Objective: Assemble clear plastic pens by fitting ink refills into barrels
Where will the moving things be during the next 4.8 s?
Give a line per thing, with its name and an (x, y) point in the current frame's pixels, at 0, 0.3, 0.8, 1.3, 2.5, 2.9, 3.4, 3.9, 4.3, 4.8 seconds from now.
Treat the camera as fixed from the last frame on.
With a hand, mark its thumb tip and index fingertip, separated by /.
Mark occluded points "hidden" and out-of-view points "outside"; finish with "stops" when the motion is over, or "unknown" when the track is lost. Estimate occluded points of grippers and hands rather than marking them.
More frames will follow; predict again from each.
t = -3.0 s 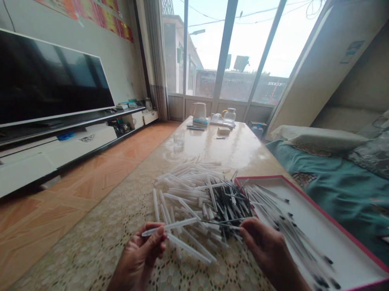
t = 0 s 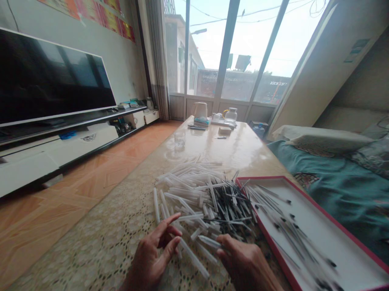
clear plastic pen: (214, 243) (196, 261) (192, 250) (191, 249) (191, 247) (191, 247) (190, 247) (190, 244) (189, 243) (179, 227)
left hand: (183, 239)/(184, 219) (199, 269)/(197, 257) (185, 247)/(182, 248) (186, 248)/(182, 249) (187, 246)/(183, 247) (187, 246)/(182, 248) (187, 247)/(182, 247) (185, 243)/(181, 243) (185, 243)/(181, 243) (175, 231)/(172, 226)
right hand: (221, 251)/(219, 255) (203, 271)/(207, 273) (223, 250)/(225, 273) (218, 257)/(221, 265) (220, 252)/(222, 270) (219, 253)/(220, 264) (218, 254)/(215, 257) (242, 222)/(243, 210) (218, 248)/(220, 258) (257, 215)/(258, 220)

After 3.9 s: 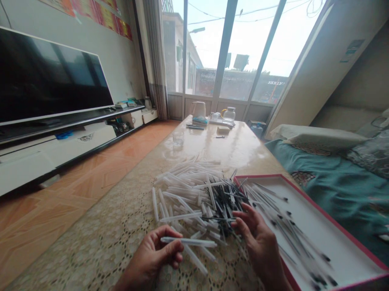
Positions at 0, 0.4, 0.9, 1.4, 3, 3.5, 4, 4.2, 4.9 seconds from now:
clear plastic pen: (188, 242) (188, 240) (177, 225) hidden hidden hidden hidden hidden hidden
clear plastic pen: hidden hidden hidden hidden hidden (229, 233) (207, 243) (192, 259) (189, 247)
left hand: (184, 241)/(180, 241) (184, 241)/(180, 241) (174, 229)/(171, 224) (178, 229)/(170, 209) unknown
right hand: (240, 219)/(241, 208) (216, 245)/(218, 255) (255, 212)/(256, 217) (275, 217)/(273, 214) unknown

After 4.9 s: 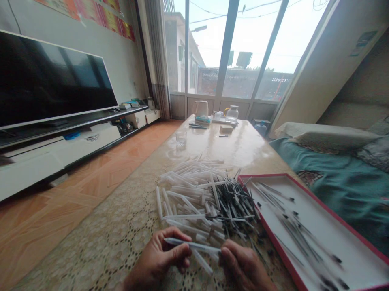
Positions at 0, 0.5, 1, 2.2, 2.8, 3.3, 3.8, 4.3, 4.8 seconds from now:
clear plastic pen: (193, 246) (193, 246) (193, 245) (193, 243) (192, 240) (179, 227) hidden hidden hidden
left hand: (191, 247)/(189, 246) (191, 246)/(189, 245) (191, 244)/(189, 244) (191, 244)/(189, 242) (190, 242)/(187, 240) (179, 231)/(177, 227) (183, 227)/(164, 201) (182, 227)/(175, 211) (195, 260)/(197, 238)
right hand: (222, 251)/(225, 273) (223, 252)/(227, 273) (219, 254)/(218, 254) (222, 252)/(223, 261) (235, 237)/(233, 242) (242, 231)/(240, 236) (281, 217)/(281, 220) (298, 229)/(297, 228) unknown

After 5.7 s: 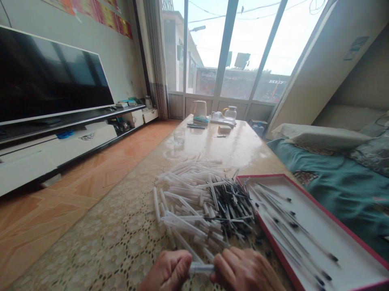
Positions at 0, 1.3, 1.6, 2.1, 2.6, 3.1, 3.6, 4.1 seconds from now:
clear plastic pen: (202, 268) (194, 243) (194, 245) (194, 243) (193, 242) (194, 244) (193, 239) (192, 238)
right hand: (219, 265)/(229, 272) (225, 247)/(227, 267) (222, 249)/(225, 269) (224, 246)/(225, 266) (221, 249)/(220, 251) (223, 247)/(222, 259) (225, 244)/(225, 255) (230, 241)/(227, 244)

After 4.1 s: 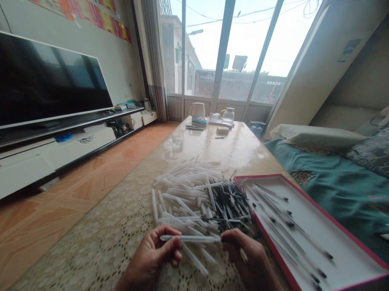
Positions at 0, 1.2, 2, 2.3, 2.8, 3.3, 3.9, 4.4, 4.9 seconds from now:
clear plastic pen: hidden hidden hidden (253, 192) (198, 261) (197, 268) (219, 233) (195, 253) (189, 246)
left hand: (183, 239)/(180, 240) (177, 232)/(161, 204) (172, 226)/(166, 210) (176, 235)/(176, 224) (190, 263)/(193, 266) (190, 255)/(175, 280) (180, 234)/(182, 228) (193, 266)/(195, 248) (185, 246)/(183, 244)
right hand: (227, 241)/(224, 244) (254, 217)/(250, 215) (271, 190)/(272, 190) (260, 202)/(258, 203) (216, 269)/(219, 274) (205, 278)/(211, 281) (229, 241)/(226, 247) (206, 264)/(204, 267) (220, 248)/(222, 269)

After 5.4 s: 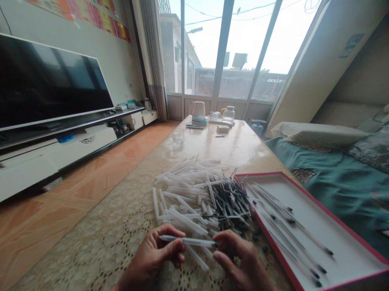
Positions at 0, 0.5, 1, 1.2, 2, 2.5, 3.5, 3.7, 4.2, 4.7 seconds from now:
clear plastic pen: (188, 241) (189, 242) (189, 241) (189, 241) (188, 241) (186, 236) (176, 220) hidden hidden hidden
black ink refill: hidden hidden hidden hidden hidden hidden (240, 214) (232, 216) hidden hidden
left hand: (186, 240)/(183, 239) (186, 242)/(183, 240) (186, 241)/(183, 239) (186, 241)/(184, 240) (186, 241)/(183, 240) (182, 236)/(180, 235) (175, 225)/(172, 215) (178, 225)/(167, 199) (175, 223)/(169, 208) (173, 222)/(170, 210)
right hand: (216, 249)/(214, 252) (217, 246)/(218, 261) (216, 248)/(215, 251) (217, 246)/(217, 258) (218, 246)/(219, 260) (236, 222)/(235, 213) (258, 207)/(260, 209) (253, 205)/(254, 202) (268, 203)/(265, 203) (262, 195)/(263, 198)

